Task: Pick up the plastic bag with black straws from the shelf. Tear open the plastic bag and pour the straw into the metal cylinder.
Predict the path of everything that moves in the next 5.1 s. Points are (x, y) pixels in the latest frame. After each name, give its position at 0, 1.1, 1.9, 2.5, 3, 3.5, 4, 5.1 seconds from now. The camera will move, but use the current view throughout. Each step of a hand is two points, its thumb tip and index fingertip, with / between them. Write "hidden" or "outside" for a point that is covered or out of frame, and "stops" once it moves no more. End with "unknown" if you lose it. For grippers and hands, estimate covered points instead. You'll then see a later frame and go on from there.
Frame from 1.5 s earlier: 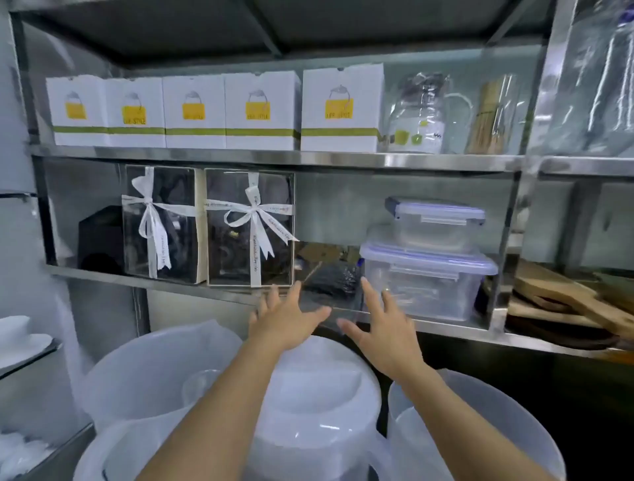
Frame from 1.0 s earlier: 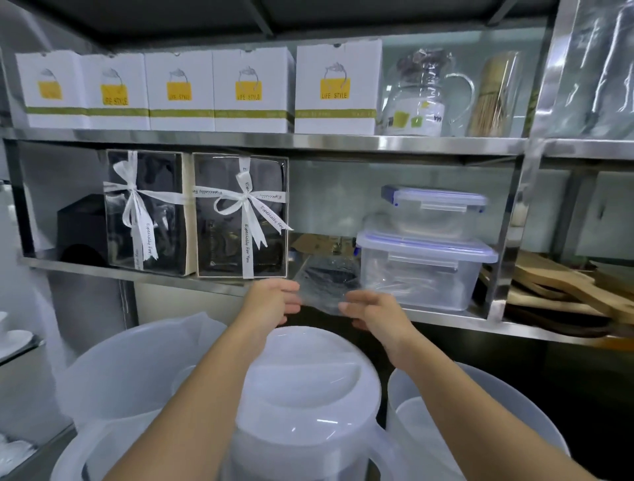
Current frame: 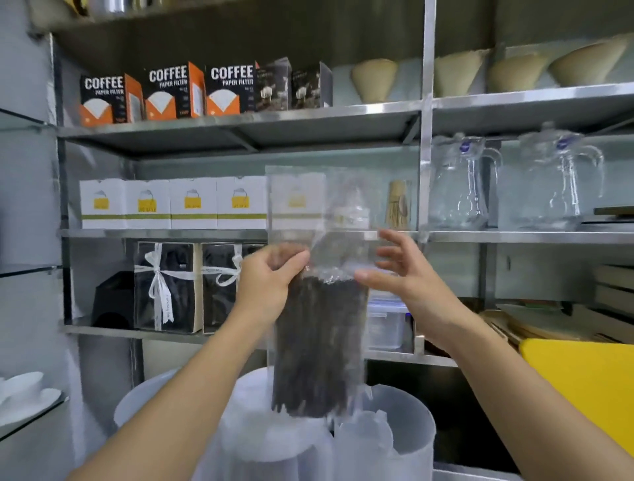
clear plastic bag: (317, 293) outside outside outside outside outside outside outside
bundle of black straws: (319, 345) outside outside outside outside outside outside outside
left hand: (307, 254)/(311, 251) outside/(464, 475) outside (462, 423)/(439, 432) outside/(449, 401) (512, 416)/(486, 408) (571, 447)/(549, 439) (489, 430)/(470, 425)
right hand: (356, 271)/(370, 231) (482, 473)/(491, 458) outside/(570, 472) outside outside outside outside outside

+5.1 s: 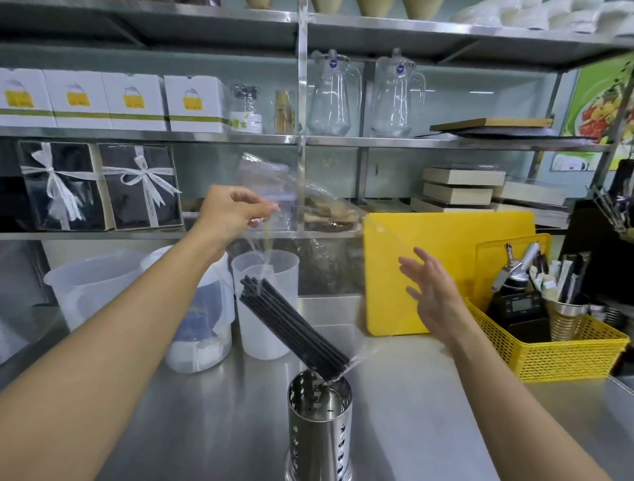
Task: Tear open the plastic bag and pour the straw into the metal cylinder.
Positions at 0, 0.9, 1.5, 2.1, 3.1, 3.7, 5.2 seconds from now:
clear plastic bag: (297, 268) (323, 258) (408, 293) (434, 334) (314, 313) (321, 316) (287, 277)
bundle of black straws: (295, 329) (356, 326) (407, 353) (454, 383) (384, 351) (380, 345) (334, 362)
left hand: (279, 208)/(273, 209) (271, 217)/(266, 207) (385, 243)/(377, 181) (392, 253)/(389, 256) (257, 312)/(259, 315) (243, 318)/(248, 316) (231, 307)/(225, 299)
right hand: (417, 256)/(408, 246) (421, 287)/(422, 288) (490, 317)/(482, 315) (541, 333)/(529, 328) (384, 258)/(385, 260) (420, 244)/(407, 241) (397, 225)/(393, 221)

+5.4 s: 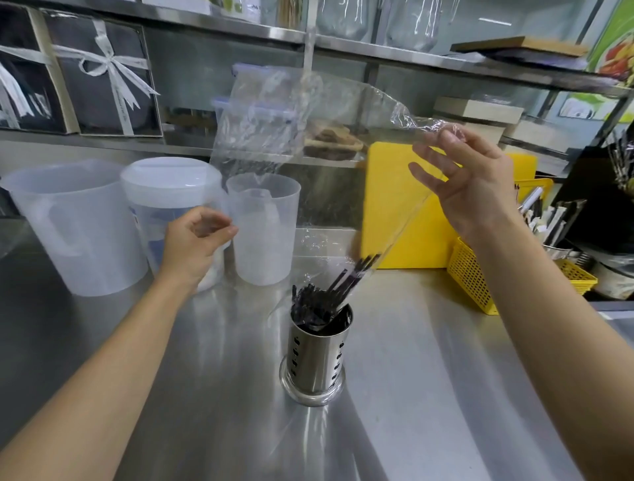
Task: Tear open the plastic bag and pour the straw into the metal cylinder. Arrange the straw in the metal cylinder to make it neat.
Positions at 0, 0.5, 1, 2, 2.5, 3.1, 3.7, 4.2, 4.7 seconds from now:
clear plastic bag: (317, 183) (307, 170) (316, 151) (409, 229) (485, 342) (463, 390) (467, 382) stops
left hand: (236, 229)/(231, 223) (228, 222)/(223, 220) (228, 203)/(226, 200) (325, 225)/(326, 228) (429, 329)/(429, 334) (405, 379)/(403, 383) (408, 301)/(406, 301) (346, 319)/(338, 295) (353, 327)/(330, 274)
right hand: (435, 138)/(435, 132) (412, 169)/(405, 159) (415, 183)/(413, 181) (498, 204)/(498, 202) (539, 306)/(542, 305) (516, 359)/(521, 364) (435, 304)/(428, 301) (356, 323)/(357, 295) (350, 326)/(347, 293)

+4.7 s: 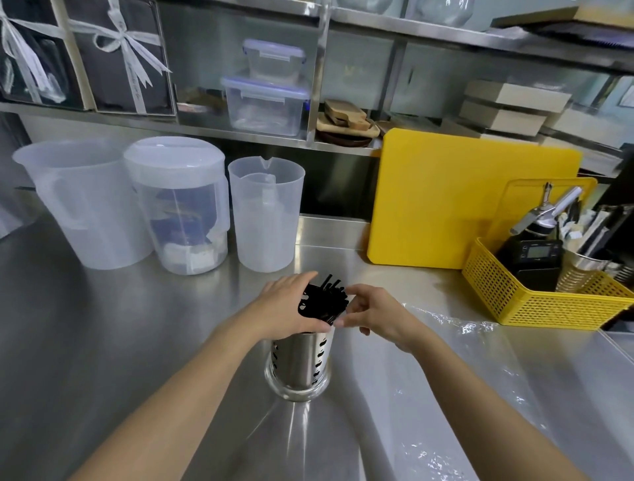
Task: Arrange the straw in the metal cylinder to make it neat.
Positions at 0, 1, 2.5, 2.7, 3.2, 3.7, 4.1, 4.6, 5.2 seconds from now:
bundle of black straws: (319, 303) (308, 304) (305, 304) (305, 303) (303, 304) (299, 303) stops
pair of black straws: hidden hidden hidden hidden hidden (301, 287) (285, 241) (317, 251) (325, 264)
left hand: (334, 327)/(319, 268) (322, 285)/(315, 278) (303, 283)/(302, 262) (310, 283)/(304, 262) (304, 285)/(301, 265) (307, 274)/(307, 258) (285, 222)/(282, 208) (273, 228)/(273, 225) (284, 250)/(280, 252)
right hand: (332, 325)/(336, 290) (317, 290)/(320, 288) (308, 282)/(304, 270) (299, 280)/(299, 270) (300, 277)/(300, 277) (299, 268)/(302, 267) (316, 249)/(311, 240) (302, 256)/(295, 226) (309, 257)/(317, 264)

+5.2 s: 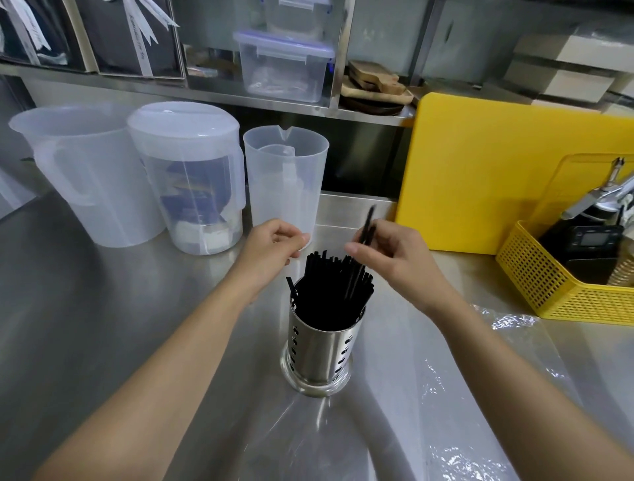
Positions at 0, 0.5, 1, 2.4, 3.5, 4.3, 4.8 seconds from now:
small bunch of black straws: hidden hidden hidden hidden (322, 252) (332, 219) (328, 198)
left hand: (309, 233)/(304, 235) (319, 274)/(322, 258) (316, 271)/(316, 256) (331, 279)/(328, 259) (336, 234)/(323, 211) (344, 214)/(348, 198) (330, 181)/(332, 166)
right hand: (342, 244)/(351, 252) (338, 252)/(338, 253) (316, 265)/(314, 256) (323, 265)/(324, 263) (326, 233)/(326, 220) (322, 236)/(317, 241) (328, 225)/(320, 226)

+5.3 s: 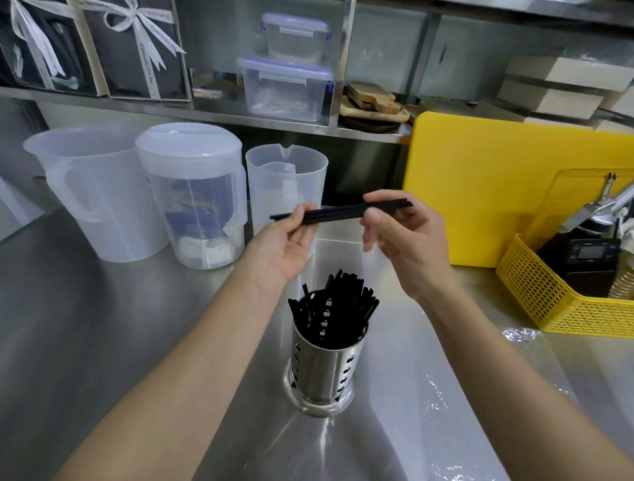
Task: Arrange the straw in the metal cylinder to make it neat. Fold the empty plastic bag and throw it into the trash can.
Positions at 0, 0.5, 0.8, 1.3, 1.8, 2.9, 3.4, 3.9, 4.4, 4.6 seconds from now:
clear plastic bag: (500, 405) (500, 405) (500, 405) (500, 405) (500, 405) (506, 420) (514, 465) (529, 466) (510, 388) (512, 391)
small bunch of black straws: (342, 211) (389, 229) (346, 282) hidden hidden hidden hidden hidden hidden hidden
left hand: (307, 208)/(309, 206) (312, 220)/(309, 219) (347, 250)/(344, 240) (477, 293)/(457, 265) (465, 380)/(450, 368) (420, 383)/(434, 380) (423, 385)/(448, 387) (486, 368)/(507, 366) (469, 358)/(463, 356) (490, 399)/(462, 377)
right hand: (362, 209)/(366, 196) (410, 183)/(396, 199) (344, 254)/(351, 260) (452, 285)/(456, 280) (558, 402)/(569, 393) (584, 441)/(571, 429) (605, 456)/(593, 440) (548, 432)/(526, 407) (539, 376)/(550, 363) (539, 379)/(549, 371)

